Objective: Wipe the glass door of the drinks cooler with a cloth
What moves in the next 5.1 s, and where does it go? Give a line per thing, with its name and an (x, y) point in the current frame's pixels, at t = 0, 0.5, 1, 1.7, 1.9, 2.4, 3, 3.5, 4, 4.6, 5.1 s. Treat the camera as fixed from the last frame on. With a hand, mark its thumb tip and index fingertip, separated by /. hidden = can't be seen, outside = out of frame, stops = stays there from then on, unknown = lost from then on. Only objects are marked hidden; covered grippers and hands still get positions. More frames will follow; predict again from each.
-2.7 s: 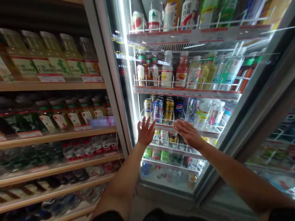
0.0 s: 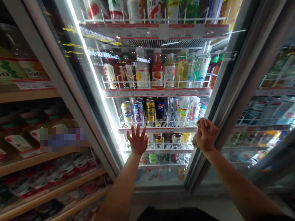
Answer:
pale patterned cloth: (198, 131) (179, 132) (155, 138) (143, 126) (137, 123) (115, 100) (116, 122) (135, 125) (147, 114) (127, 83) (109, 98)
left hand: (146, 135)/(145, 127) (143, 125)/(142, 116) (143, 125)/(142, 116) (143, 135)/(140, 125) (144, 138)/(143, 126) (124, 111)/(122, 100) (122, 130)/(123, 121) (133, 130)/(140, 122) (143, 121)/(155, 115) (130, 101)/(138, 86) (117, 114)/(118, 101)
right hand: (198, 132)/(199, 123) (183, 133)/(180, 125) (160, 140)/(151, 136) (150, 129)/(145, 120) (144, 132)/(141, 121) (168, 126)/(170, 116) stops

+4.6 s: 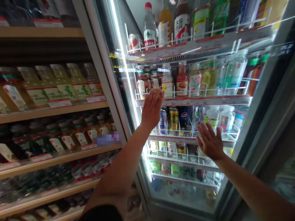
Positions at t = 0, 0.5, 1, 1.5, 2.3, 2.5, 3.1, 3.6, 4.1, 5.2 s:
pale patterned cloth: (158, 93) (142, 107) (148, 113) (172, 115) (220, 134) (236, 140) (219, 124) (208, 114) (179, 108) (163, 122)
left hand: (159, 109)/(167, 96) (147, 120)/(149, 109) (150, 122)/(155, 114) (167, 122)/(179, 116) (218, 147)/(216, 129) (225, 153)/(232, 137) (188, 151)/(191, 140) (158, 136)/(158, 127) (152, 132)/(149, 123) (151, 132)/(149, 123)

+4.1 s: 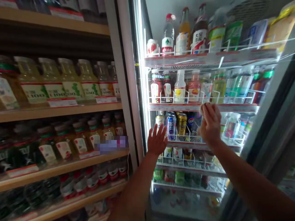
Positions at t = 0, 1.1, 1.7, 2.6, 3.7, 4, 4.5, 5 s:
pale patterned cloth: (203, 112) (184, 126) (203, 115) (219, 133) (201, 109) (182, 127) (186, 113) (203, 112)
right hand: (202, 122)/(204, 111) (187, 132)/(180, 125) (204, 125)/(203, 115) (223, 137)/(219, 129) (202, 120)/(201, 110) (185, 134)/(178, 127) (189, 123)/(183, 114) (205, 120)/(201, 110)

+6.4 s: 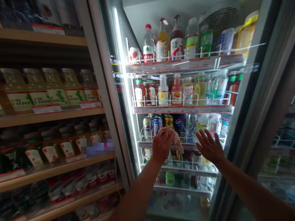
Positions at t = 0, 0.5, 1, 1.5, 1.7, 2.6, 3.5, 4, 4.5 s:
pale patterned cloth: (173, 139) (162, 126) (160, 121) (152, 117) (164, 137) (175, 136) (177, 131) (168, 119) (167, 115)
left hand: (169, 141)/(174, 132) (162, 131)/(166, 122) (162, 131)/(168, 122) (156, 127)/(159, 117) (161, 141)/(168, 132) (172, 142)/(182, 136) (174, 139)/(183, 134) (168, 129)/(177, 121) (170, 128)/(177, 118)

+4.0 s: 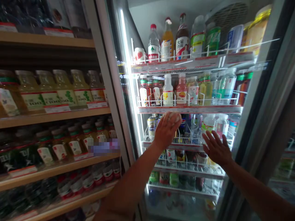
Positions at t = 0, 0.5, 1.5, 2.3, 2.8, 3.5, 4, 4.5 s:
pale patterned cloth: (174, 118) (173, 115) (171, 134) (169, 139) (179, 118) (167, 138) (177, 143) (171, 146)
left hand: (174, 130)/(183, 121) (176, 128)/(183, 118) (169, 141)/(179, 134) (166, 146)/(176, 139) (174, 125)/(186, 116) (166, 147)/(172, 136) (177, 150)/(183, 140) (173, 149)/(176, 140)

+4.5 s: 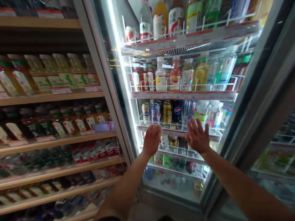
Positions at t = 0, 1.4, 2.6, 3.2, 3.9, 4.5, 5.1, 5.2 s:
pale patterned cloth: (155, 129) (156, 122) (159, 106) (145, 102) (164, 87) (175, 129) (199, 127) (203, 118)
left hand: (158, 133)/(160, 124) (158, 132)/(152, 126) (144, 123)/(140, 113) stops
right hand: (188, 133)/(188, 122) (158, 136)/(154, 125) (163, 115)/(155, 106) (152, 108)/(141, 98) (167, 100)/(158, 88) (184, 131)/(173, 125) (202, 137)/(194, 128) (202, 130)/(200, 119)

